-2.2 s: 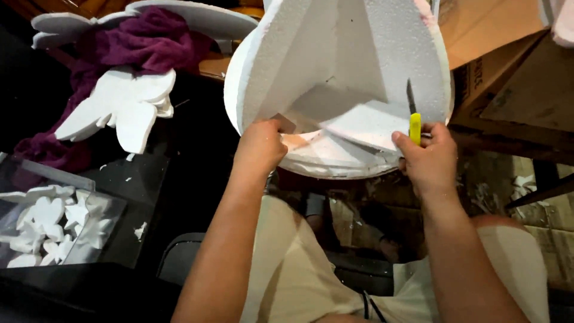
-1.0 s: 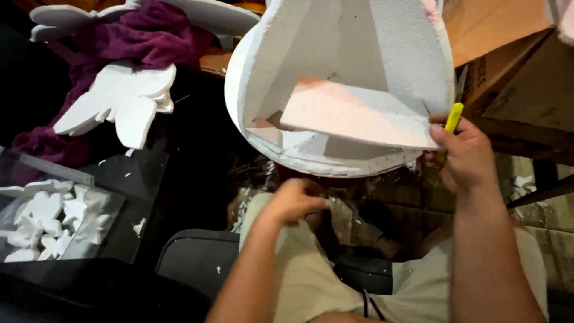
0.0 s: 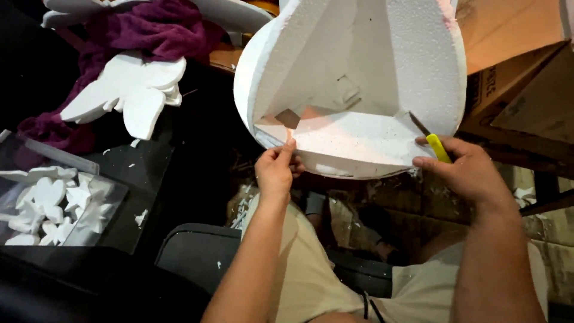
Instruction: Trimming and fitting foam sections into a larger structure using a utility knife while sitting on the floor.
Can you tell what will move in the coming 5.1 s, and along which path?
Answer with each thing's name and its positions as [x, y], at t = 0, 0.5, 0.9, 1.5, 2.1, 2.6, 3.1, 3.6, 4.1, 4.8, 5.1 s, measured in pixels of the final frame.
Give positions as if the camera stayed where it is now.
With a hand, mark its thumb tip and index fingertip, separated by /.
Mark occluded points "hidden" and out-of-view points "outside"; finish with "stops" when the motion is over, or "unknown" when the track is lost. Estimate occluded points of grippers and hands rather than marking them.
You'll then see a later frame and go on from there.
yellow-handled utility knife: [431, 137] [414, 145] [429, 138] [438, 136] [461, 115] [430, 127] [424, 129] [424, 131] [411, 133] stops
flat white foam panel: [357, 137] [352, 136] [355, 137] [357, 139] [357, 125] [355, 134] [351, 131] stops
left hand: [292, 140]/[292, 153] [294, 147]/[292, 153] [294, 150]/[291, 152] [291, 147]/[288, 155] [284, 138]/[280, 148] [292, 148]/[285, 155] [295, 151]/[285, 147] [296, 148]/[287, 149] [296, 146]/[287, 150] [292, 146]/[288, 150] [287, 136]/[285, 139]
right hand: [415, 163]/[418, 144] [406, 168]/[407, 144] [416, 166]/[413, 137] [427, 161]/[430, 143] [443, 141]/[440, 133] [425, 147]/[426, 141] [417, 150]/[426, 140] [414, 152]/[427, 137] [409, 151]/[416, 136] stops

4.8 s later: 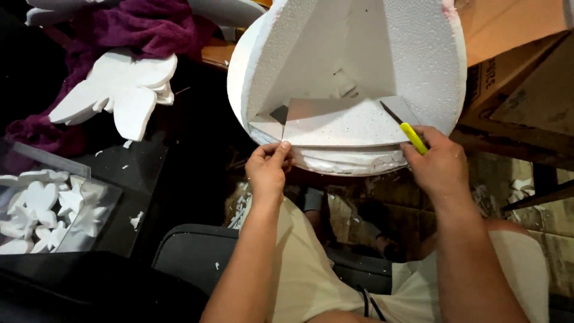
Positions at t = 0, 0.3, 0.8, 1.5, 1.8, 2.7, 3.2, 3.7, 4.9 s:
yellow-handled utility knife: [404, 127] [405, 127] [415, 125] [418, 140] [420, 140] [419, 143] [422, 135] [424, 127] [426, 132]
flat white foam panel: [346, 123] [347, 124] [350, 123] [350, 132] stops
left hand: [286, 143]/[283, 147] [281, 133]/[279, 136] [293, 125]/[287, 123] [301, 125]/[293, 114] [301, 122]/[293, 111] [307, 126]/[293, 106] [307, 125]/[294, 108] [305, 125]/[295, 98] [304, 128]/[300, 105]
right hand: [406, 146]/[411, 131] [404, 146]/[411, 133] [405, 143]/[419, 127] [410, 159]/[427, 156] [411, 161]/[428, 157] [411, 164]/[429, 159] [411, 161]/[427, 153] [417, 149]/[425, 147] [415, 150]/[425, 150]

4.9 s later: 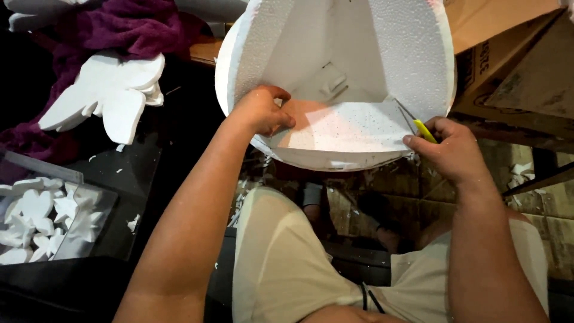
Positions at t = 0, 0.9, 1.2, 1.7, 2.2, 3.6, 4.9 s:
yellow-handled utility knife: [417, 122] [410, 125] [417, 117] [419, 119] [413, 121] [416, 126] [354, 146]
left hand: [293, 124]/[289, 100] [293, 127]/[284, 101] [288, 115]/[266, 93] [290, 136]/[291, 146] [296, 131]/[283, 143] [311, 134]/[296, 150] [264, 121]/[255, 135]
right hand: [406, 141]/[417, 140] [401, 138]/[414, 140] [401, 135]/[417, 133] [402, 135]/[423, 128] [401, 135]/[416, 138] [405, 137]/[412, 139] [337, 156]/[335, 138]

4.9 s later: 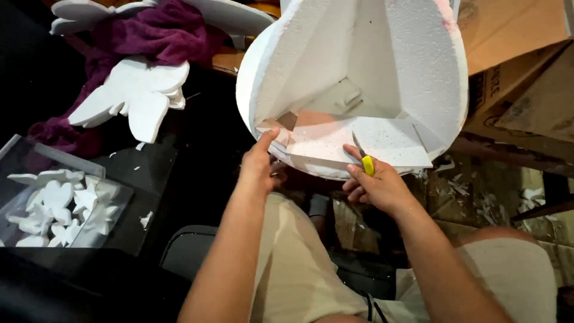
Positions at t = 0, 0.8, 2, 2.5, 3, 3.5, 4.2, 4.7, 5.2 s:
yellow-handled utility knife: [365, 157] [365, 158] [367, 155] [409, 136] [366, 116] [340, 118] [340, 117] [340, 151] [330, 133]
left hand: [280, 128]/[270, 141] [301, 123]/[277, 137] [334, 146]/[310, 162] [334, 146]/[307, 162] [334, 146]/[309, 163] [284, 142]/[280, 144] [304, 131]/[308, 109] stops
right hand: [348, 165]/[347, 148] [348, 170]/[346, 149] [351, 170]/[346, 148] [390, 146]/[383, 132] [351, 139]/[344, 136] [332, 141]/[329, 140] [333, 141]/[329, 141] [341, 161]/[340, 156] [356, 131]/[342, 129]

